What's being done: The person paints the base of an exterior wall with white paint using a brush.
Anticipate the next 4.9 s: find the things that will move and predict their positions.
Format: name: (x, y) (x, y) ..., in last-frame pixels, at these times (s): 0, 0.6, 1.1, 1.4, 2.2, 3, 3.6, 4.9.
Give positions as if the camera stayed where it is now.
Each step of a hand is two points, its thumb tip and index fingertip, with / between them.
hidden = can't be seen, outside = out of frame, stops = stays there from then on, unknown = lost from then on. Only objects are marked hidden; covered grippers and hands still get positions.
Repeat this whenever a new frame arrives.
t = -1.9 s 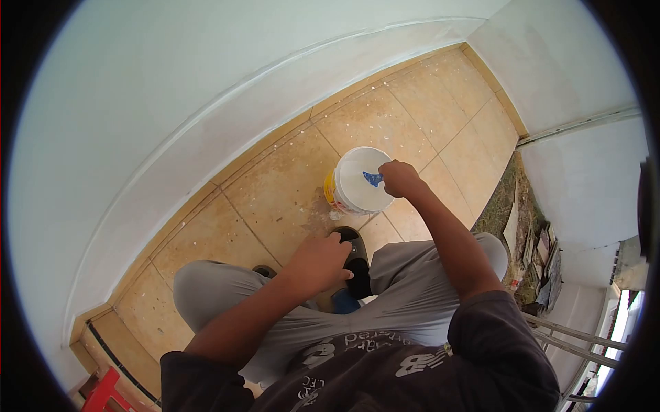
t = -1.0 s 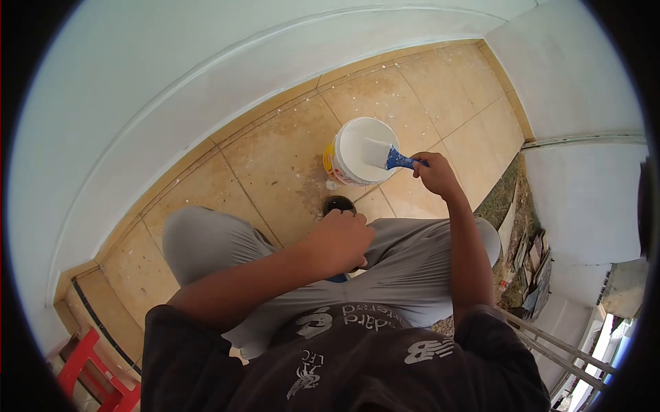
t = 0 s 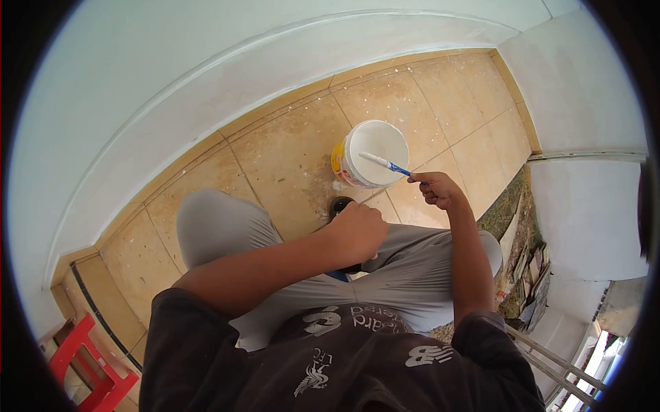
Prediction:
blue-handled paintbrush: (391, 166) (383, 175) (389, 166) (395, 170) (395, 168) (390, 176) (356, 124) (291, 65)
left hand: (371, 256)/(369, 237) (369, 259)/(368, 238) (369, 259)/(368, 238) (369, 258)/(366, 238) (368, 257)/(367, 238) (367, 258)/(365, 237) (415, 291)/(409, 262) (327, 217)/(314, 195)
right hand: (414, 172)/(412, 181) (406, 181)/(402, 190) (412, 177)/(408, 182) (407, 184)/(409, 183) (404, 188)/(399, 187) (393, 193)/(392, 192) (356, 155)/(362, 147) (298, 95)/(300, 77)

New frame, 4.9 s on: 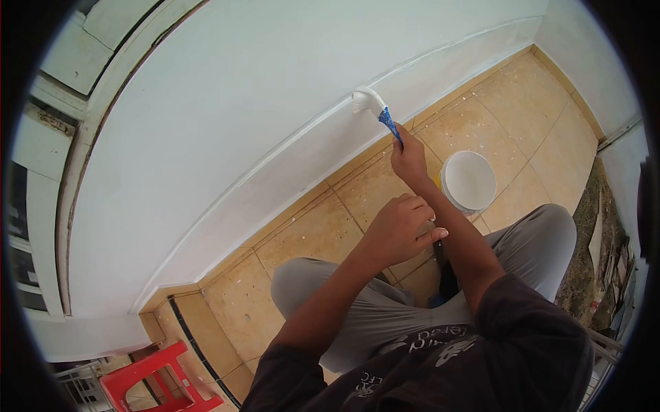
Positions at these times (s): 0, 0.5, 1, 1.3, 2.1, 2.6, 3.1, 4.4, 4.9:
blue-handled paintbrush: (384, 115) (358, 119) (325, 155) (426, 107) (288, 200) (389, 148) (281, 222) (327, 177) (318, 219)
left hand: (443, 236)/(430, 220) (460, 244)/(447, 225) (451, 240)/(438, 223) (452, 242)/(439, 225) (448, 240)/(434, 225) (454, 249)/(438, 234) stops
right hand: (396, 140)/(393, 125) (368, 151)/(368, 130) (353, 173)/(341, 159) (432, 129)/(431, 115) (313, 215)/(302, 201) (395, 171)/(394, 158) (309, 231)/(298, 219) (328, 205)/(332, 189) (344, 226)/(334, 218)

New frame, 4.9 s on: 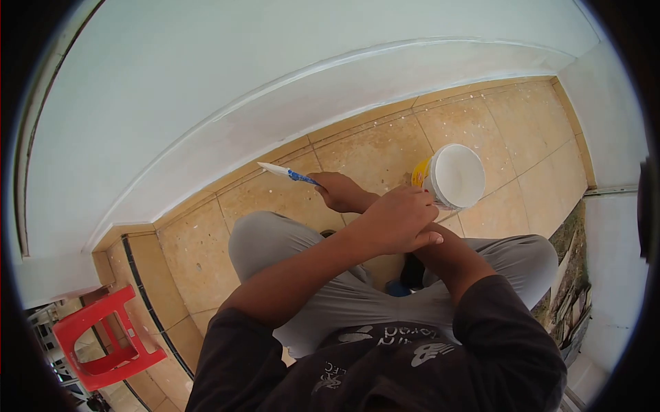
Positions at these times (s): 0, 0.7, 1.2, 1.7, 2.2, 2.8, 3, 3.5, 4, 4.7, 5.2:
blue-handled paintbrush: (292, 174) (479, 177) (457, 181) (451, 179) (477, 169) (486, 169) (484, 174) (488, 176) (491, 178) (493, 178) (495, 180)
left hand: (438, 241)/(428, 221) (410, 250)/(400, 228) (415, 240)/(405, 217) (409, 238)/(400, 217) (412, 228)/(403, 208) stops
right hand: (319, 188)/(309, 177) (502, 177)/(497, 177) (470, 186)/(471, 183) (459, 180)/(458, 175) (488, 150)/(490, 158) (497, 146)/(500, 156) (493, 149)/(498, 158) (496, 151)/(502, 160) (500, 152)/(506, 161) stops

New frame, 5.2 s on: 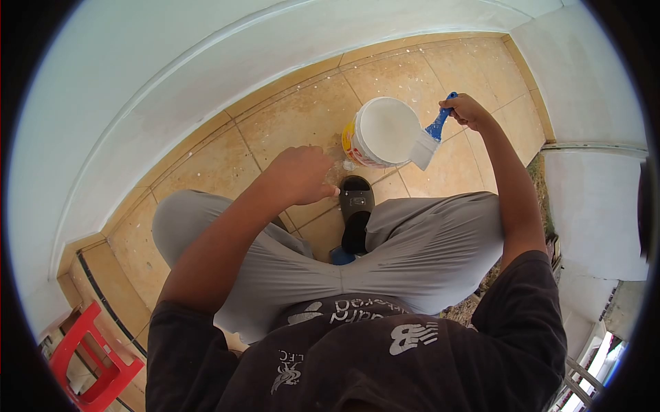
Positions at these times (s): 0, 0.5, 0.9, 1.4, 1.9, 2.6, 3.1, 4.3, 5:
blue-handled paintbrush: (433, 132) (433, 123) (427, 119) (433, 118) (283, 44) (133, 146) (236, 85) (164, 131) (188, 115)
left hand: (332, 193)/(320, 172) (332, 194)/(320, 177) (322, 175)/(306, 160) (357, 229)/(350, 210) (367, 307)/(365, 277) (265, 319)/(315, 278) (274, 356)/(321, 307) (267, 307)/(305, 258) (264, 304)/(302, 247)
right hand: (441, 103)/(447, 111) (449, 95)/(449, 105) (448, 93)/(448, 103) (458, 98)/(452, 108) (332, 55)/(326, 50) (153, 167)/(145, 147) (241, 119)/(242, 96) (173, 165)/(169, 142) (206, 133)/(200, 120)

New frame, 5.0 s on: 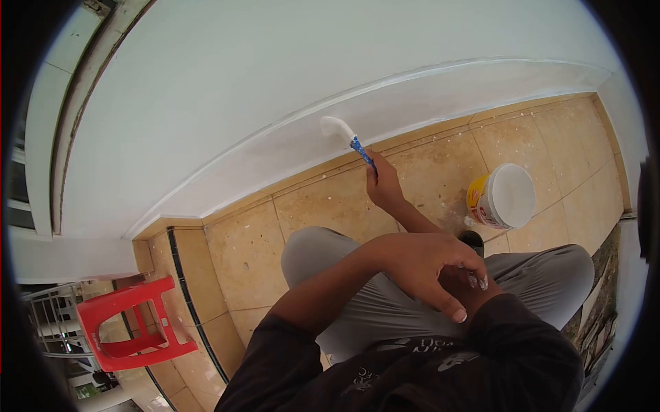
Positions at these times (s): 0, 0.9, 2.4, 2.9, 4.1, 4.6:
blue-handled paintbrush: (355, 143) (295, 194) (530, 195) (527, 196) (434, 196) (353, 208)
open white and yellow paint bucket: (502, 197) (502, 197) (502, 197) (505, 203) (393, 213) (330, 226)
left hand: (458, 324)/(479, 285) (459, 310)/(480, 273) (480, 226)/(470, 222) (478, 194)/(484, 201) (420, 167)/(415, 189) (300, 184)/(319, 206)
right hand: (370, 165)/(366, 151) (319, 214)/(309, 196) (542, 193)/(539, 187) (542, 190)/(537, 185) (448, 184)/(442, 180) (362, 196)/(358, 192)

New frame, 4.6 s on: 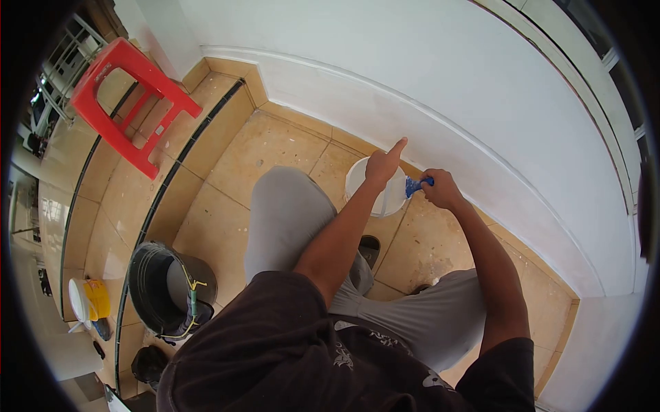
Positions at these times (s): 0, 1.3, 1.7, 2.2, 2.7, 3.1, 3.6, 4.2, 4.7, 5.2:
blue-handled paintbrush: (410, 186) (382, 166) (382, 167) (377, 166) (383, 161) (373, 157) (376, 172) stops
black plastic bucket: (170, 291) (170, 291) (170, 291) (170, 291) hidden hidden hidden (167, 290) (167, 306) (164, 330)
small blue stool: hidden hidden hidden hidden (313, 231) (291, 233) hidden hidden hidden hidden
left hand: (402, 142)/(392, 166) (276, 287)/(282, 290) (290, 269)/(296, 275) (286, 260)/(290, 267) (239, 200)/(241, 207) (193, 60)/(206, 59) (300, 195)/(302, 184) (175, 240)/(151, 230) (173, 285)/(167, 265) (174, 348)/(176, 339)
right hand: (424, 184)/(421, 181) (393, 162)/(391, 157) (395, 163)/(393, 160) (391, 167)/(390, 164) (393, 161)/(391, 161) (385, 156)/(385, 155) (390, 161)/(387, 163) (387, 155)/(384, 153) stops

